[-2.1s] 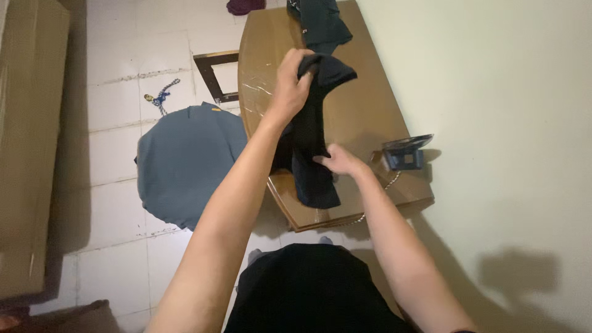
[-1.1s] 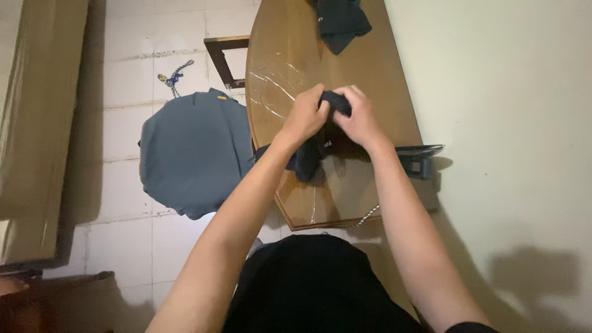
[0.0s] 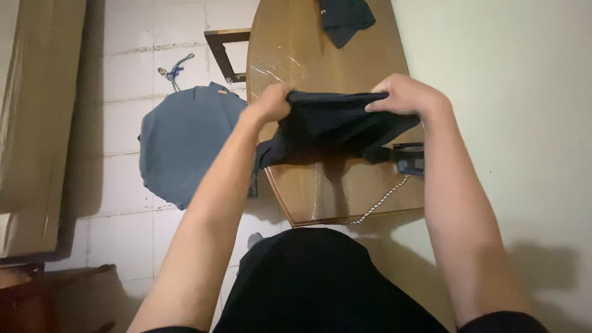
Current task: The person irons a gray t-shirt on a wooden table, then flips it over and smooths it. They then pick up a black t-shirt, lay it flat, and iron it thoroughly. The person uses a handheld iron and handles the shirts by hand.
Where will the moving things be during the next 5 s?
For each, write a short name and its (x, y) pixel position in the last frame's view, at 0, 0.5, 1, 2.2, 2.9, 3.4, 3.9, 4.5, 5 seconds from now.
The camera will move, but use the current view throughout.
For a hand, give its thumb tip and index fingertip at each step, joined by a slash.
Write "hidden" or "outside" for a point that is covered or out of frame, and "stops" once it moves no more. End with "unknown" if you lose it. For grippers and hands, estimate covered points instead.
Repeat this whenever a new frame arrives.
black t-shirt with Palazzo logo: (328, 125) (327, 102) hidden (317, 144) (327, 148) (325, 150) (312, 143) (338, 142) (342, 141)
left hand: (284, 105)/(295, 94) (268, 60)/(272, 55) unknown
right hand: (370, 105)/(371, 97) (386, 68)/(386, 55) unknown

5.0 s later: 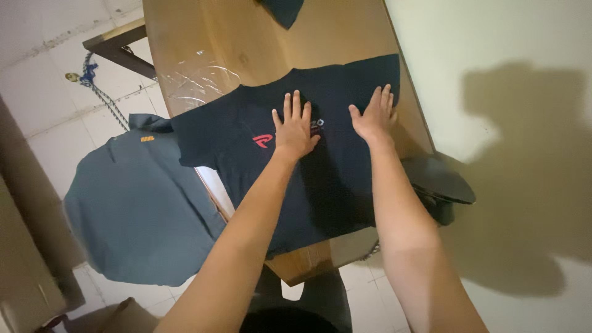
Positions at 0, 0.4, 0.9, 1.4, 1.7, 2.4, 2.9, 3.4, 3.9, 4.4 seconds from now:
black t-shirt with Palazzo logo: (316, 162) (293, 155) (279, 158) (274, 186) (282, 191) (278, 192) (275, 176) (279, 171) stops
clothes iron: (438, 187) (438, 187) (438, 187) (438, 187) (438, 187) (438, 187) (438, 187) (405, 189) (406, 214) (308, 261)
left hand: (318, 140)/(307, 101) (315, 155)/(304, 124) (293, 221)/(275, 196) (287, 252)/(272, 241) (281, 263)/(272, 243) (310, 258)/(305, 236) (359, 214)/(352, 188) (371, 206)/(361, 179) (378, 219)/(371, 201) (308, 239)/(304, 227)
right hand: (351, 107)/(380, 85) (326, 151)/(338, 119) (318, 228)/(316, 199) (315, 255)/(309, 236) (314, 269)/(306, 244) (333, 250)/(336, 223) (372, 191)/(388, 173) (380, 177)/(390, 171) (381, 190)/(386, 185) (315, 214)/(325, 206)

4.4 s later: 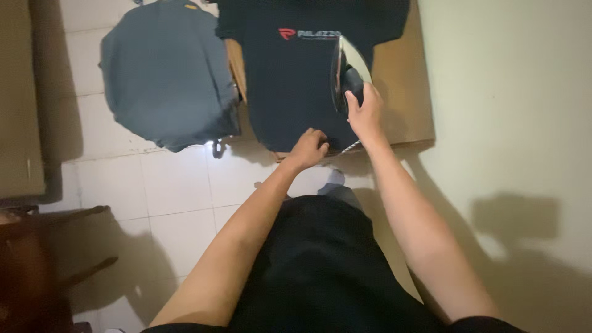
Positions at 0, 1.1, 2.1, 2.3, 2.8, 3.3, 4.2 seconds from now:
clothes iron: (352, 76) (300, 62) (281, 35) (283, 25) (277, 29) (281, 26) (292, 23)
left hand: (326, 145)/(324, 139) (296, 146)/(288, 126) (266, 94)/(265, 73) (264, 94)/(265, 73) (264, 89)/(266, 74) (263, 95)/(264, 73) (270, 98)/(262, 66)
right hand: (348, 92)/(358, 89) (313, 82)/(323, 75) (303, 70)/(303, 49) (304, 63)/(305, 41) (299, 66)/(296, 45) (305, 61)/(298, 39) (310, 62)/(310, 40)

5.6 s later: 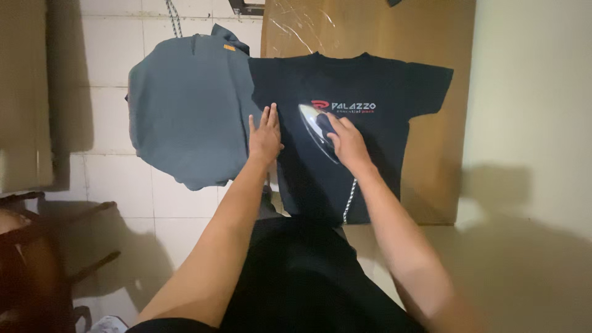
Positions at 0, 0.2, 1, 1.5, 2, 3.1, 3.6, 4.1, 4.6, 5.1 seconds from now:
clothes iron: (320, 130) (319, 140) (320, 140) (321, 132) (319, 128) (322, 136) (320, 145) (324, 131) (322, 135) (322, 138)
left hand: (282, 147)/(276, 112) (282, 146)/(277, 114) (286, 151)/(279, 118) (289, 153)/(280, 117) (289, 151)/(280, 117) (288, 159)/(281, 123) stops
right hand: (329, 136)/(326, 114) (327, 142)/(321, 122) (327, 143)/(320, 123) (331, 137)/(326, 117) (331, 133)/(329, 112) (328, 141)/(323, 120) (329, 147)/(319, 128) (331, 136)/(328, 115) (330, 138)/(323, 118) (330, 142)/(322, 123)

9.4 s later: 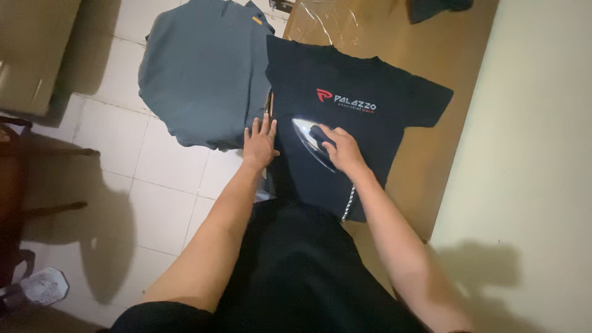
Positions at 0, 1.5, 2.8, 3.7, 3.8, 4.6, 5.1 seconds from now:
clothes iron: (314, 141) (305, 150) (303, 143) (299, 146) stops
left hand: (277, 154)/(273, 120) (270, 159)/(272, 128) (271, 158)/(267, 128) (272, 171)/(265, 132) stops
right hand: (323, 145)/(320, 125) (315, 157)/(312, 142) (316, 147)/(310, 133) (310, 150)/(301, 138) (312, 151)/(303, 139) (315, 148)/(302, 135) (312, 153)/(305, 141)

